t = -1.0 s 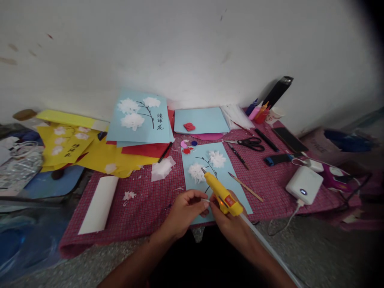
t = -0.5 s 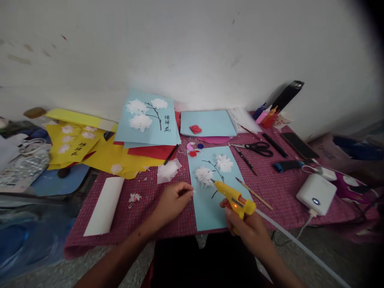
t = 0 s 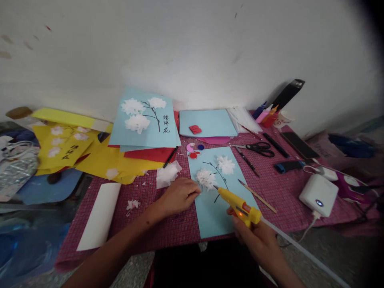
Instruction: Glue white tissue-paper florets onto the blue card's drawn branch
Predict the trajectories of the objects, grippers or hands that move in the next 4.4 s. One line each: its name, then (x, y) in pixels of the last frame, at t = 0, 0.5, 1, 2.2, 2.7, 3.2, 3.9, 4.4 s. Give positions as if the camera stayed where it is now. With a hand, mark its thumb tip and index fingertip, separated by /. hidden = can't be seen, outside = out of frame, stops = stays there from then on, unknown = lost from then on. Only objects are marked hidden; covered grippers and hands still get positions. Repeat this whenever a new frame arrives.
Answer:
yellow hot glue gun: (241, 208) (245, 210) (240, 210) (211, 202) (217, 201) (258, 199) (256, 199) (255, 199)
left hand: (198, 193)/(200, 196) (203, 196)/(205, 200) (201, 196)/(204, 199) (193, 184)/(197, 185) (194, 184)/(197, 187) (195, 185)/(198, 188) (196, 185)/(199, 187) (197, 189)/(201, 183)
right hand: (234, 217)/(228, 211) (238, 218)/(231, 213) (233, 217)/(226, 214) (213, 210)/(209, 209) (215, 210)/(212, 209) (249, 207)/(244, 208) stops

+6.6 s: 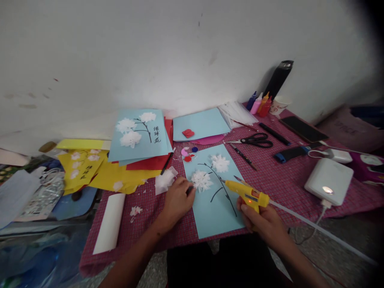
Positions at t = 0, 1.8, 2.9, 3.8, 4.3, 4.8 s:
yellow hot glue gun: (248, 194) hidden (263, 160) stops
left hand: (193, 188)/(194, 188) (206, 240)/(208, 226) (197, 235)/(206, 227) (200, 178)/(206, 176) (214, 154)/(215, 158) (213, 154)/(215, 158)

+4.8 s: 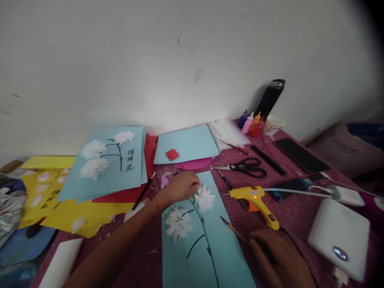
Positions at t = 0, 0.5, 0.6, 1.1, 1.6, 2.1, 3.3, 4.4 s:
left hand: (196, 185)/(198, 190) (196, 188)/(198, 191) (196, 187)/(197, 191) (192, 185)/(199, 184) (191, 189)/(200, 192) (187, 192)/(200, 188) outside (196, 188)/(200, 190)
right hand: (254, 245)/(251, 238) (253, 245)/(250, 238) (253, 245)/(250, 238) (253, 243)/(250, 239) (252, 244)/(249, 239) (251, 243)/(249, 239) (248, 244)/(249, 241) (254, 228)/(253, 222)

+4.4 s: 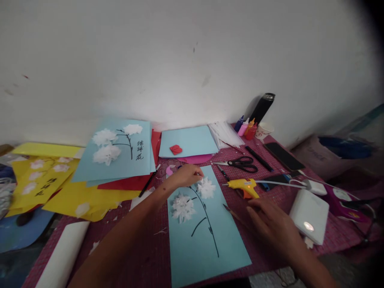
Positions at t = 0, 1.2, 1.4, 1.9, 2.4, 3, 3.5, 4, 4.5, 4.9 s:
right hand: (249, 210)/(248, 206) (239, 218)/(238, 217) stops

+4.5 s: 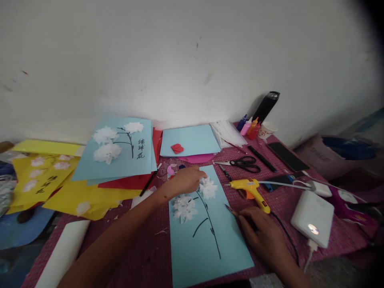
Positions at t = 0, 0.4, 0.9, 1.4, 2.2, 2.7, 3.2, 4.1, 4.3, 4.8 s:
yellow hot glue gun: (249, 186) (249, 186) (249, 186) (249, 186) (250, 174) (227, 164) (221, 165) stops
right hand: (241, 219)/(239, 218) (241, 218)/(240, 218) (242, 218)/(240, 217) (256, 206)/(254, 201) (251, 185)/(254, 183) (228, 172)/(236, 166) (223, 172)/(230, 167) stops

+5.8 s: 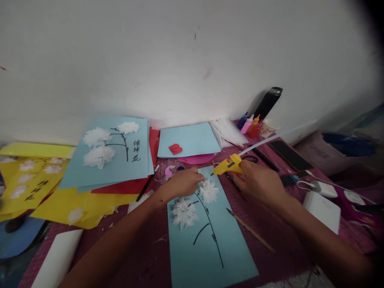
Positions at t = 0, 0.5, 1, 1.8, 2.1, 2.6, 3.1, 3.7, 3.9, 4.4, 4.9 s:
yellow hot glue gun: (230, 166) (248, 174) (271, 194) (249, 185) (249, 185) (250, 185) (250, 184) (246, 184) (247, 183) (246, 187) (247, 188)
left hand: (197, 181)/(204, 184) (196, 182)/(204, 183) (196, 179)/(204, 179) (195, 183)/(203, 183) (195, 184)/(205, 184) (196, 183)/(205, 184) (198, 180)/(206, 180) (180, 204)/(180, 208) (159, 242)/(159, 249) (140, 283)/(142, 287) outside
right hand: (234, 173)/(241, 170) (244, 184)/(258, 185) (264, 204)/(278, 209) (255, 195)/(249, 190) (255, 196)/(247, 188) (254, 196)/(248, 190) (254, 195)/(250, 192) (253, 193)/(248, 188) (253, 193)/(251, 187) (258, 201)/(259, 193) (246, 230)/(247, 231)

